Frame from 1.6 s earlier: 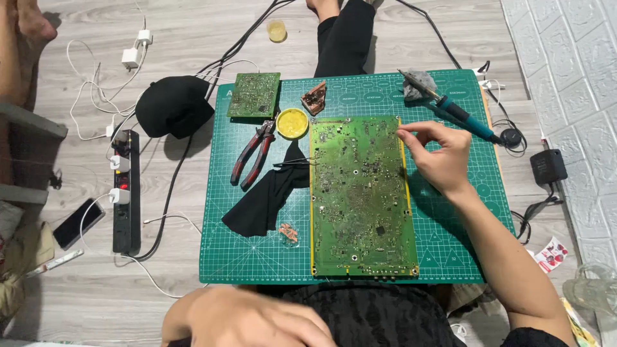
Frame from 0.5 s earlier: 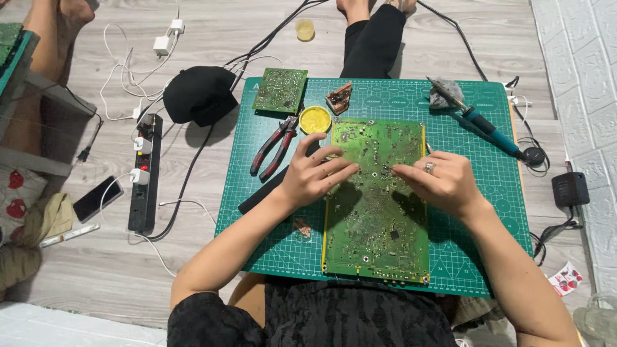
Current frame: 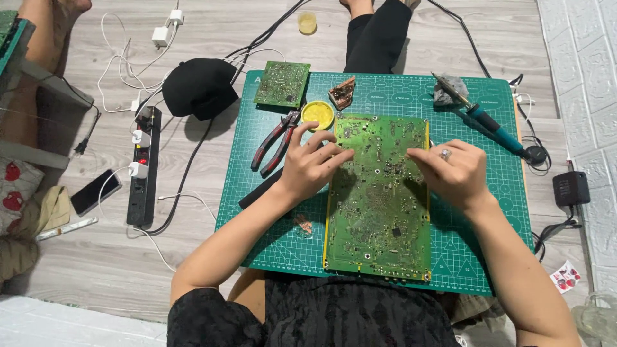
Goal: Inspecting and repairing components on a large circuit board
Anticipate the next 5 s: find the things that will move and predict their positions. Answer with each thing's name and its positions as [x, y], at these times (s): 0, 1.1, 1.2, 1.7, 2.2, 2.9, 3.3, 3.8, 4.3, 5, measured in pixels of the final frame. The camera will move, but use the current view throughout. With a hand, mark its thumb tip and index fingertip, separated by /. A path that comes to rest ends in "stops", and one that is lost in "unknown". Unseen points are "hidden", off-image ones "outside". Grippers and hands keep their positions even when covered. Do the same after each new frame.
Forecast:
left hand: [349, 147]/[352, 150] [334, 136]/[343, 140] [335, 137]/[342, 142] [337, 143]/[339, 140] [351, 158]/[361, 156] [358, 168]/[364, 163] [362, 177]/[371, 173] [366, 200]/[377, 196] [367, 205]/[378, 204] [370, 205]/[379, 203]
right hand: [413, 151]/[414, 154] [421, 141]/[423, 143] [423, 139]/[424, 141] [420, 148]/[420, 152] [409, 159]/[409, 162] [397, 168]/[396, 172] [396, 171]/[392, 172] [383, 197]/[383, 183] [383, 204]/[390, 204] [383, 209]/[379, 209]

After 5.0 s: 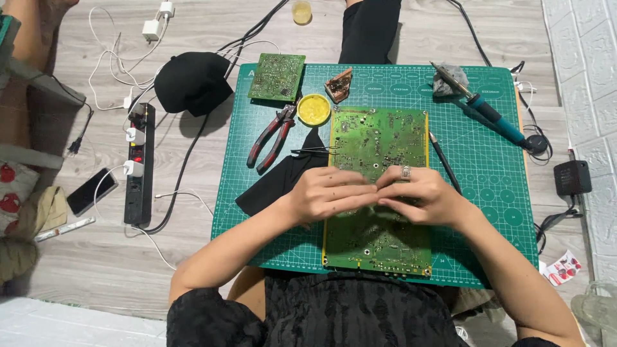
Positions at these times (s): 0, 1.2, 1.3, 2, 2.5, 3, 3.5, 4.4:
left hand: [368, 199]/[377, 197] [370, 195]/[379, 192] [368, 198]/[374, 195] [367, 190]/[375, 185] [368, 188]/[372, 192] [367, 184]/[370, 192] [368, 184]/[370, 184] [363, 198]/[372, 192]
right hand: [382, 202]/[378, 203] [380, 188]/[377, 189] [378, 190]/[376, 190] [382, 181]/[383, 182] [385, 179]/[386, 180] [392, 169]/[394, 170] [404, 158]/[405, 159] [388, 180]/[389, 183]

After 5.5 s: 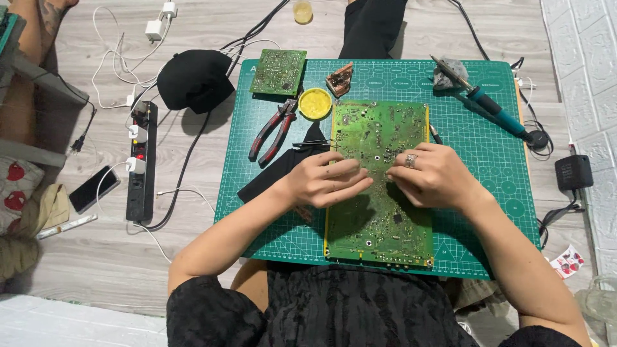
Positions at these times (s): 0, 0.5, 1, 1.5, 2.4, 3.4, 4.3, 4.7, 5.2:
left hand: [363, 181]/[371, 181] [363, 177]/[373, 181] [361, 176]/[373, 180] [363, 173]/[374, 180] [375, 191]/[384, 196] [371, 188]/[372, 187] [362, 177]/[371, 182] [356, 164]/[366, 168] [369, 191]/[376, 191]
right hand: [392, 170]/[396, 175] [395, 175]/[399, 178] [395, 178]/[399, 181] [401, 182]/[412, 188] [394, 194]/[401, 196] [406, 186]/[415, 192] [400, 189]/[413, 196] [406, 188]/[417, 195] [399, 194]/[410, 199]

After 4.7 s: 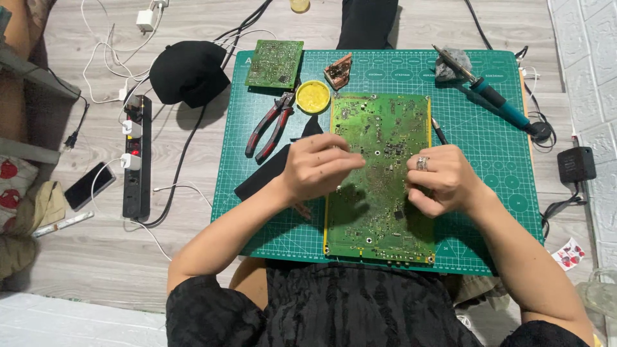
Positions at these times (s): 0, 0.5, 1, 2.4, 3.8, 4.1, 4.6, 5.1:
left hand: [356, 158]/[366, 163] [369, 186]/[377, 186] [371, 179]/[381, 179] [369, 173]/[367, 175] [351, 162]/[365, 164] [364, 170]/[372, 168] [357, 150]/[358, 149] [370, 161]/[372, 155]
right hand: [408, 183]/[419, 189] [400, 189]/[411, 194] [405, 185]/[415, 189] [389, 188]/[397, 191] [398, 159]/[390, 156] [381, 179]/[383, 166] [410, 166]/[396, 163] [406, 159]/[393, 155]

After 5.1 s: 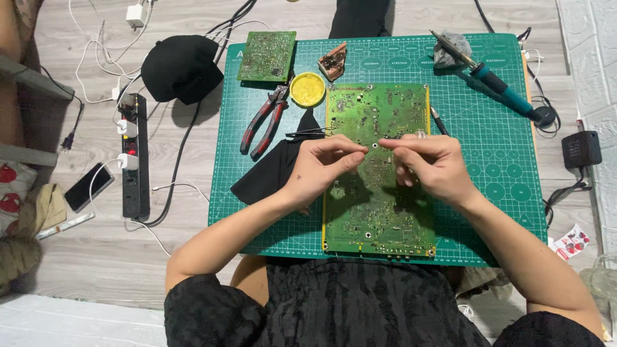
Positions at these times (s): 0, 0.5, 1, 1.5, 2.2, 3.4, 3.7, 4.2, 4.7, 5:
left hand: [363, 156]/[364, 149] [360, 150]/[366, 142] [344, 139]/[351, 136] [356, 150]/[355, 145] [360, 153]/[371, 144] [350, 167]/[348, 163] [350, 170]/[347, 167] [358, 178]/[357, 178] [358, 173]/[360, 165] [356, 170]/[356, 159]
right hand: [400, 153]/[387, 149] [391, 155]/[391, 150] [403, 144]/[400, 143] [397, 153]/[398, 150] [393, 154]/[389, 149] [391, 155]/[389, 150] [388, 163]/[387, 157] [387, 167]/[386, 163] [388, 162]/[389, 157] [383, 168]/[384, 166]

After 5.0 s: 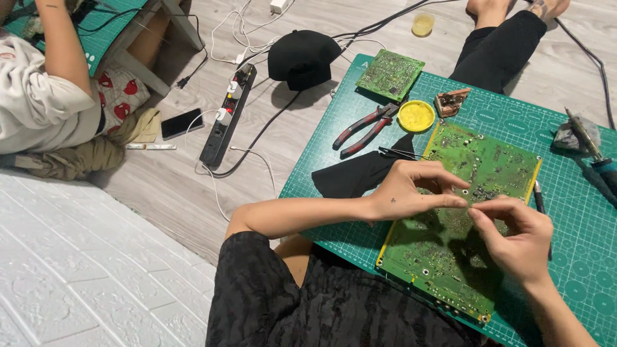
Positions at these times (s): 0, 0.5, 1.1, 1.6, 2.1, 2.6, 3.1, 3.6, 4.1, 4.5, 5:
left hand: [458, 205]/[462, 194] [455, 205]/[445, 202] [450, 207]/[450, 203] [450, 211]/[454, 206] [448, 207]/[452, 203] [446, 204]/[458, 204] [453, 205]/[453, 199] stops

